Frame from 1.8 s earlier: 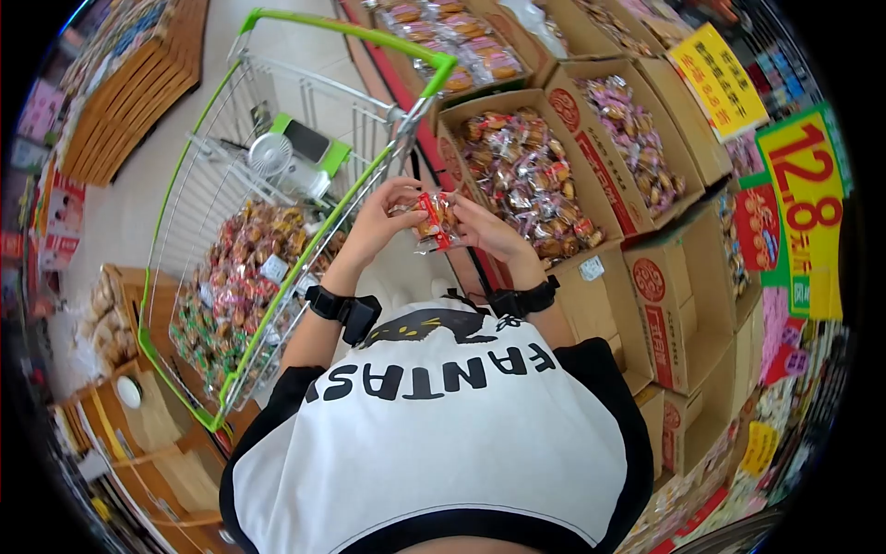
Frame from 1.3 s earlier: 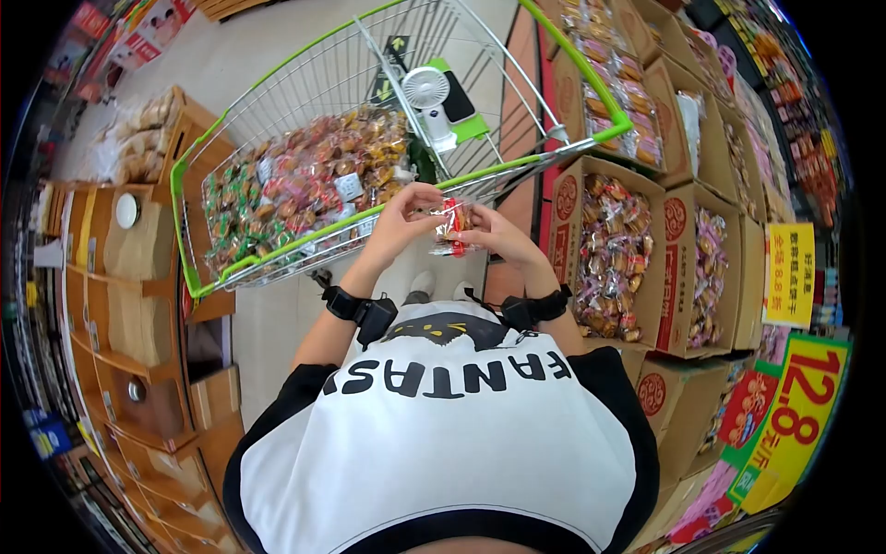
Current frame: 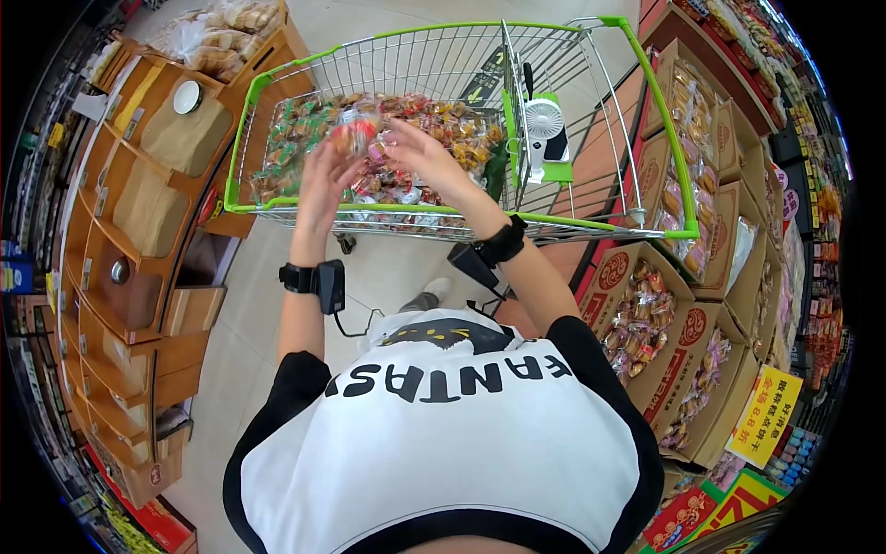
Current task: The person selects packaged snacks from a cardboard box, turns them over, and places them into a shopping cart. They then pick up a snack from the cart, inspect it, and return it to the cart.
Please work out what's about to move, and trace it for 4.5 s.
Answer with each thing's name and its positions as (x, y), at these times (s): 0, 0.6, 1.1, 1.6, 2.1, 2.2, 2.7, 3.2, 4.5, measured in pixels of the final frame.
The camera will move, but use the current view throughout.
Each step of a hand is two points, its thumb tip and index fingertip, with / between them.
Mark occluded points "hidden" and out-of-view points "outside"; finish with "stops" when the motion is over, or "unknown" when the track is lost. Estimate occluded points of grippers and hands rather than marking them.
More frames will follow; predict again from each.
left hand: (335, 143)/(337, 135) (385, 193)/(393, 189) (473, 206)/(483, 207) (548, 250)/(555, 254) (583, 290)/(585, 295) (587, 296)/(589, 300) (624, 315)/(625, 321) (633, 340)/(632, 345) (630, 341)/(628, 347)
right hand: (387, 150)/(388, 127) (456, 217)/(449, 207) (515, 231)/(505, 220) (577, 272)/(570, 259) (604, 313)/(601, 301) (607, 319)/(605, 308) (647, 374)/(644, 370) (634, 391)/(636, 392) (615, 395)/(626, 395)

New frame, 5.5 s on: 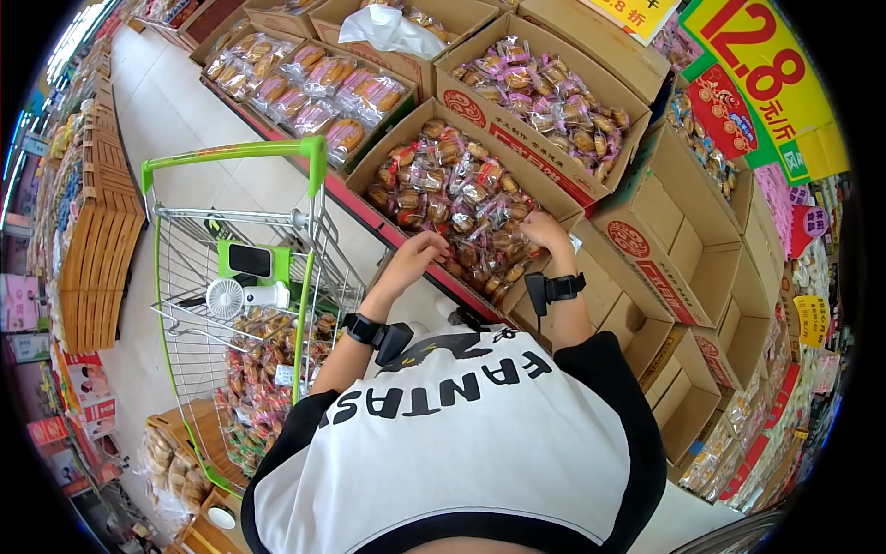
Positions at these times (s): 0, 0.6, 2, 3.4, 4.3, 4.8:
red-trimmed clear pastry packets: hidden hidden (440, 257) (451, 257) (356, 327) (298, 382)
left hand: (436, 245)/(446, 244) (432, 256)/(442, 255) (415, 253)/(432, 246) (390, 272)/(394, 261) (341, 326)/(341, 304) (293, 388)/(278, 367)
right hand: (520, 226)/(528, 227) (490, 260)/(506, 250) (453, 259)/(443, 239) (457, 264)/(449, 243) (378, 333)/(377, 341) (311, 374)/(288, 364)

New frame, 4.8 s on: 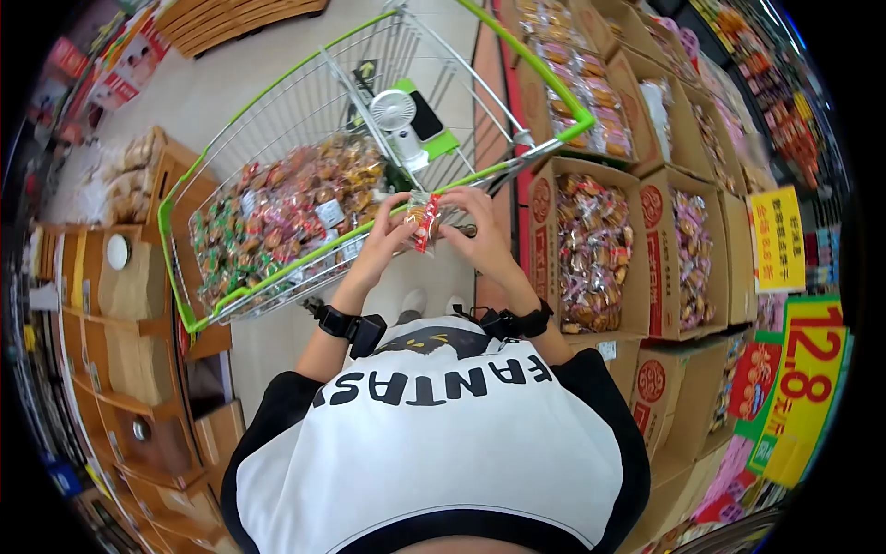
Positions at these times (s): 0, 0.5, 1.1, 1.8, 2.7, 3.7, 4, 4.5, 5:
red-trimmed clear pastry packets: (424, 222) (335, 235) (292, 237) hidden hidden hidden hidden hidden hidden
left hand: (414, 221)/(410, 195) (323, 238)/(317, 226) (281, 240)/(274, 229) (296, 243)/(302, 237) (435, 214)/(443, 215) (555, 248)/(562, 251) (578, 255)/(583, 259) (582, 283)/(580, 282) (559, 276)/(560, 274)
right hand: (445, 228)/(446, 201) (340, 233)/(346, 219) (292, 236)/(298, 218) (330, 225)/(326, 216) (453, 231)/(449, 222) (592, 279)/(595, 276) (603, 285)/(603, 283) (569, 304)/(569, 307) (565, 291)/(571, 287)

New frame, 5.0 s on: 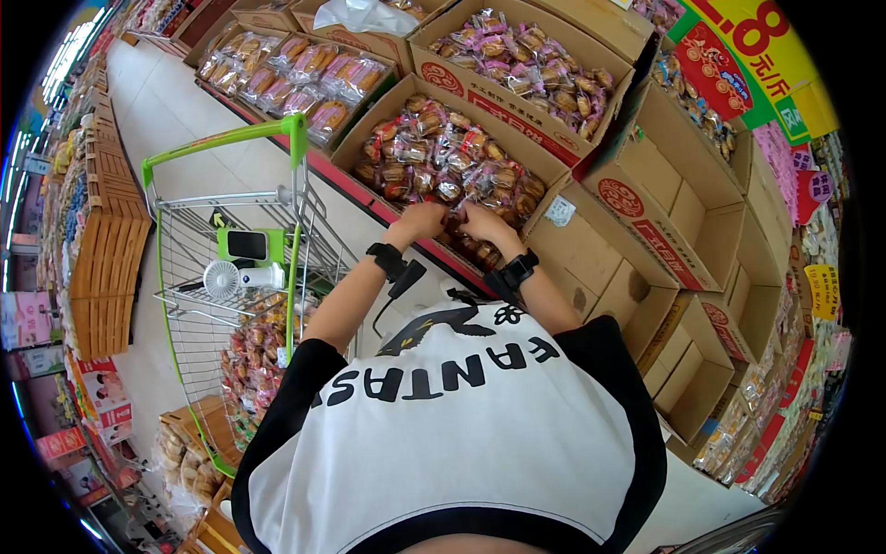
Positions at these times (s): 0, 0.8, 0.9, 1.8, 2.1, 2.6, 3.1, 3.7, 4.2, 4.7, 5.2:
red and pink wrapped pastry packets: hidden hidden hidden hidden hidden (452, 194) (450, 195) (449, 188) (435, 199) (433, 201) (424, 202)
left hand: (440, 225)/(441, 220) (439, 224)/(435, 221) (440, 223)/(434, 222) (439, 229)/(430, 212) (438, 220)/(435, 207) (435, 193)/(431, 190) (433, 187)/(428, 187) (421, 176)/(438, 180) (421, 203)/(420, 193) (424, 210)/(417, 191) (412, 210)/(404, 191)
right hand: (461, 225)/(464, 215) (463, 221)/(457, 217) (466, 221)/(459, 218) (463, 219)/(468, 224) (459, 212)/(464, 215) (467, 183)/(471, 185) (444, 205)/(454, 179) (447, 204)/(454, 167) (443, 213)/(437, 173) (447, 206)/(449, 178) (441, 215)/(442, 168)

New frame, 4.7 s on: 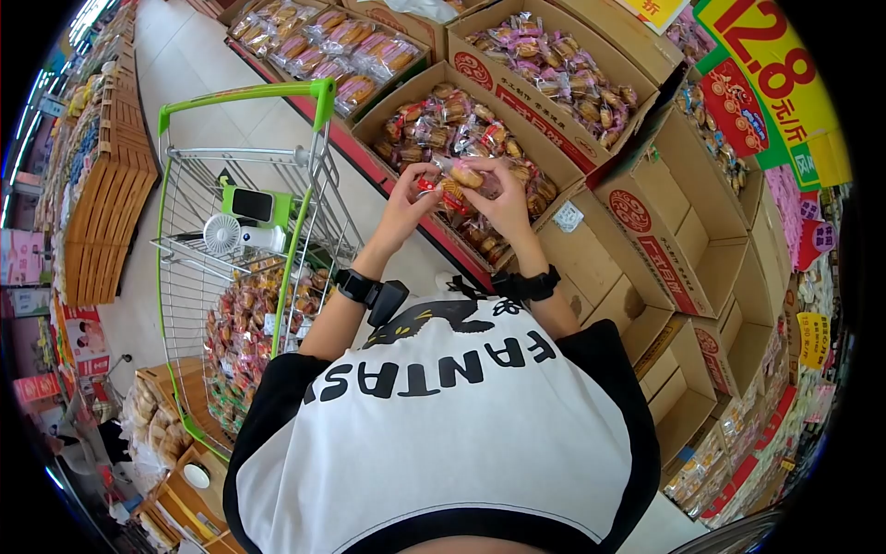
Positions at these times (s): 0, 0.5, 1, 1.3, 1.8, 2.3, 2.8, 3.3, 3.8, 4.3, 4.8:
red and pink wrapped pastry packets: (451, 181) (443, 181) (425, 183) (401, 194) (300, 247) (254, 336) (254, 372) (212, 390) hidden hidden hidden
left hand: (441, 188)/(437, 169) (429, 187)/(424, 167) (401, 179)/(400, 166) (380, 190)/(378, 175) (295, 255)/(283, 237) (240, 354)/(231, 341) (242, 394)/(242, 387) (219, 403)/(216, 396) (241, 362)/(244, 354) (274, 299)/(280, 291) (318, 257)/(328, 251)
right hand: (465, 187)/(471, 160) (458, 194)/(467, 148) (438, 204)/(447, 154) (417, 215)/(418, 166) (311, 246)/(294, 211) (257, 337)/(243, 312) (248, 372)/(242, 352) (227, 367)/(212, 353) (267, 336)/(261, 334) (303, 296)/(297, 288) (349, 259)/(343, 251)

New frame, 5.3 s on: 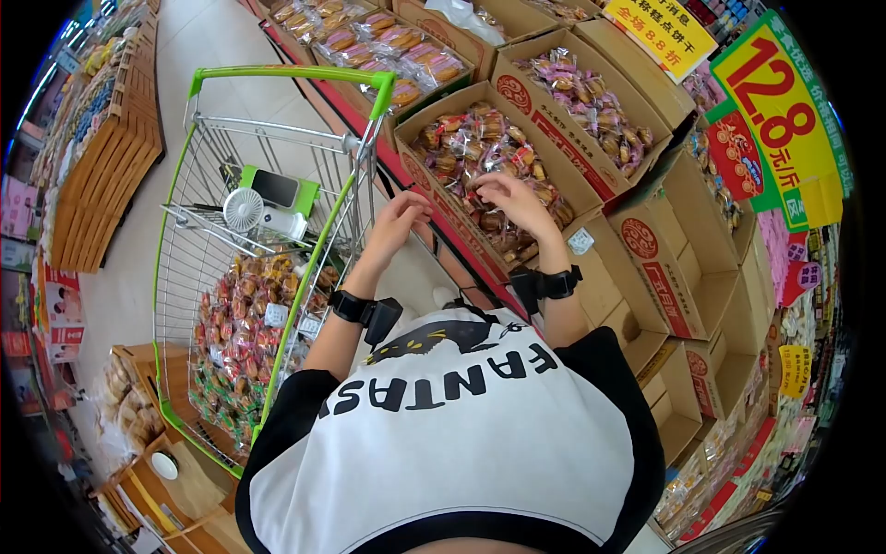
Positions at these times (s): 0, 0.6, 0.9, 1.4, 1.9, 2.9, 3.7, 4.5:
left hand: (419, 203)/(428, 200) (470, 184)/(472, 180) (476, 194)/(475, 184) (471, 207)/(464, 193) (475, 189)/(465, 184) (477, 194)/(470, 191) (476, 210)/(474, 200) (482, 195)/(490, 191)
right hand: (482, 187)/(478, 180) (504, 194)/(501, 191) (506, 195)/(502, 194) (506, 201)/(502, 199) (504, 203)/(502, 200) (518, 191)/(521, 185) (532, 182)/(533, 175) (535, 186)/(541, 189)

